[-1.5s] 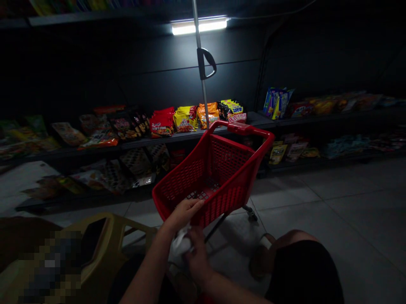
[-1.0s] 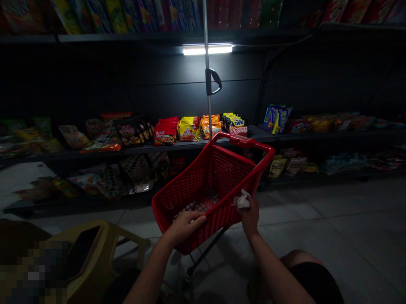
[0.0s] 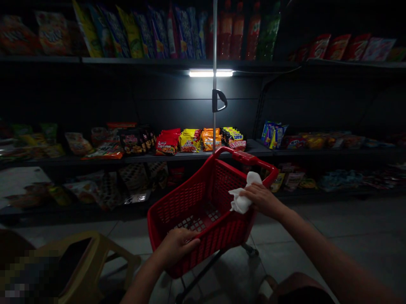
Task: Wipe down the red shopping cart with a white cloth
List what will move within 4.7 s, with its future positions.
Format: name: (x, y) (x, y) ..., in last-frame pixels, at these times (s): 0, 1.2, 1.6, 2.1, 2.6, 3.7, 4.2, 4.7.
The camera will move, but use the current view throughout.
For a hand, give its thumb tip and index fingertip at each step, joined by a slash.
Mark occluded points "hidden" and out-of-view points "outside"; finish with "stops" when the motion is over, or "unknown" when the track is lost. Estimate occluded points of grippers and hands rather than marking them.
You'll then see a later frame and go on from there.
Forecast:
red shopping cart: (208, 211) (201, 204) (198, 205) (200, 205) (198, 205) (196, 211) (192, 214) (195, 216)
white cloth: (244, 194) (227, 197) (203, 212) (238, 198) (262, 188) (237, 163) (214, 177) (222, 192)
left hand: (199, 240)/(202, 240) (196, 205)/(190, 215) (192, 209)/(188, 219) (192, 208)/(188, 220) (193, 208)/(189, 219) (189, 215)/(184, 227) (186, 223)/(182, 235) (187, 219)/(182, 231)
right hand: (251, 202)/(239, 196) (229, 199)/(223, 196) (207, 211)/(204, 208) (250, 202)/(238, 194) (268, 199)/(259, 185) (243, 171)/(236, 164) (218, 174)/(216, 173) (232, 192)/(225, 188)

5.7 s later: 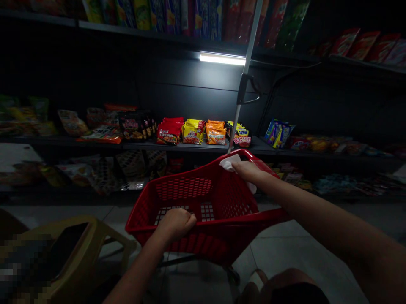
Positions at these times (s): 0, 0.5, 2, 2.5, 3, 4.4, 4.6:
red shopping cart: (203, 211) (211, 219) (209, 217) (206, 216) (211, 217) (205, 208) (205, 207)
white cloth: (239, 186) (246, 185) hidden (231, 176) (248, 211) (281, 217) (269, 219)

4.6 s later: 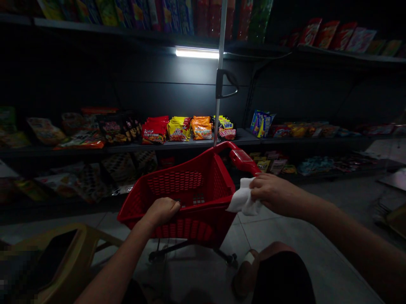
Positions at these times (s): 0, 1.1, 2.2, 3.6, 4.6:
red shopping cart: (192, 198) (189, 199) (194, 193) (198, 199) (202, 198)
white cloth: (244, 198) (225, 211) (232, 163) (238, 163) (246, 158)
left hand: (179, 202)/(173, 212) (164, 196)/(165, 201) (186, 197)/(184, 212) (179, 204)/(179, 222) (178, 201)/(178, 219)
right hand: (260, 198)/(254, 205) (250, 213)/(237, 214) (245, 168)/(238, 163) (251, 165)/(245, 161) (259, 160)/(252, 161)

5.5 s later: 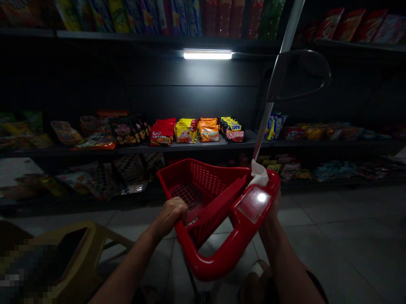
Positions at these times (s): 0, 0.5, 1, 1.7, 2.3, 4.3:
red shopping cart: (212, 204) (215, 203) (209, 198) (210, 195) (211, 193) (200, 204)
white cloth: (228, 188) (209, 205) (225, 180) (218, 217) (216, 218) (303, 167)
left hand: (183, 205)/(183, 225) (187, 204)/(187, 220) (183, 193)/(185, 209) (201, 219)/(202, 233) (178, 220)/(179, 238) (178, 217)/(180, 212)

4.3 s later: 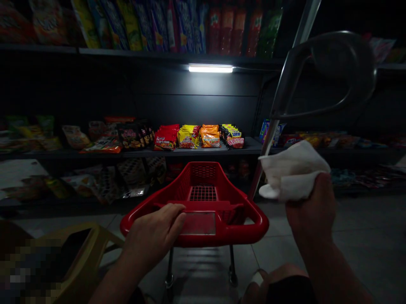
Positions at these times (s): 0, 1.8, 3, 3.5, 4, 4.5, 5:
red shopping cart: (202, 204) (199, 206) (194, 204) (195, 207) (189, 202) (200, 195) (200, 198)
white cloth: (293, 171) (251, 197) (249, 221) (252, 221) (240, 226) (227, 225) (225, 231)
left hand: (182, 216)/(184, 212) (189, 279)/(210, 275) (195, 216)/(201, 227) unknown
right hand: (323, 175)/(300, 164) (253, 196)/(249, 190) (248, 226)/(244, 211) (253, 227)/(247, 213) (239, 237)/(238, 214) (215, 249)/(211, 229) (216, 261)/(205, 250)

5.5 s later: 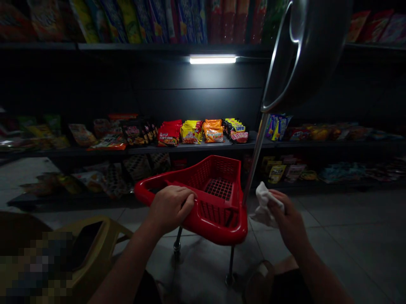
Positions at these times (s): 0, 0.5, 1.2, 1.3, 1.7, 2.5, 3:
red shopping cart: (207, 194) (206, 198) (216, 205) (219, 202) (223, 205) (229, 204) (232, 202)
white cloth: (266, 205) (213, 209) (199, 212) (196, 199) (193, 176) (199, 174) (205, 176)
left hand: (193, 195)/(195, 200) (178, 183)/(185, 192) (178, 176)/(180, 184) (178, 175)/(182, 184) (182, 170)/(185, 180) (188, 168)/(192, 177) (190, 166)/(194, 175)
right hand: (267, 204)/(261, 198) (216, 209)/(213, 209) (207, 210)/(196, 211) (203, 198)/(195, 198) (198, 180)/(193, 181) (200, 175)/(197, 177) (208, 178)/(205, 179)

